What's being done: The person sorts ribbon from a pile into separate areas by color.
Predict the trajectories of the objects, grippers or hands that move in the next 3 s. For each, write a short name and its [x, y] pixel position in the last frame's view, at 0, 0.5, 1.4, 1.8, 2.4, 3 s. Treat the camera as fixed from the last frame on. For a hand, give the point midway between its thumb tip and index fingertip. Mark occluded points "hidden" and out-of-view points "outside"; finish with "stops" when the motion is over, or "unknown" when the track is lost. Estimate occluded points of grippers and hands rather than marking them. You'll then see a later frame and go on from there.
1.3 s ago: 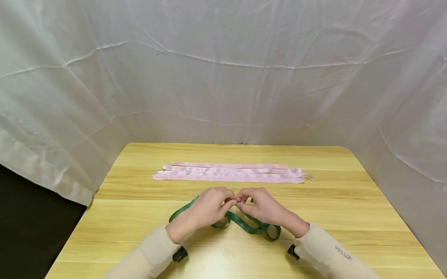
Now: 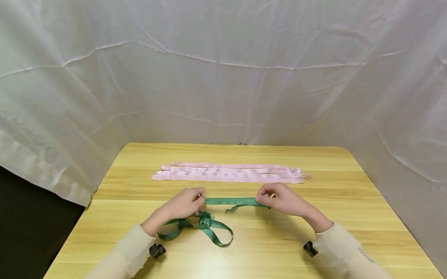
green satin ribbon: [242, 201] [233, 196] [231, 197] stops
left hand: [207, 200] [190, 194] [174, 196] [174, 196] [175, 196] [195, 195]
right hand: [259, 201] [270, 197] [283, 199] [284, 200] [285, 200] [263, 197]

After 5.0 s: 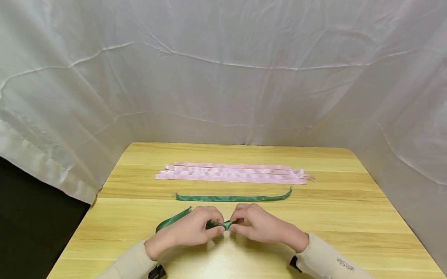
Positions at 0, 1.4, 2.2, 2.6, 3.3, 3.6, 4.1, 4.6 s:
green satin ribbon: [226, 226] [230, 201] [237, 206] stops
green satin ribbon: [162, 226] [162, 226] [162, 226] [162, 226] [162, 226] [162, 226] [162, 226] [168, 253]
left hand: [225, 230] [193, 205] [189, 208] [181, 208] [177, 206] [173, 202] [192, 220] [200, 234]
right hand: [231, 228] [268, 202] [285, 208] [290, 207] [289, 206] [291, 202] [266, 200] [226, 217]

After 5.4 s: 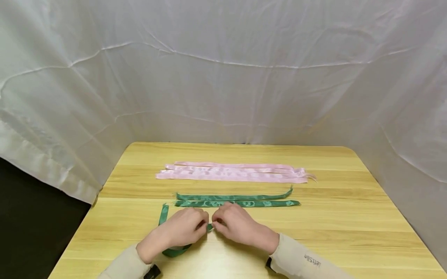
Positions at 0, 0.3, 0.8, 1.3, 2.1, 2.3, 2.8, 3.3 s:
green satin ribbon: [173, 253] [179, 249] [188, 249] [184, 244] [226, 207] [230, 205] [235, 204] [237, 208]
left hand: [207, 227] [208, 224] [214, 221] [218, 218] [211, 214] [207, 211] [196, 210] [187, 211]
right hand: [214, 224] [222, 220] [226, 210] [218, 213] [248, 202] [256, 203] [274, 204] [285, 208]

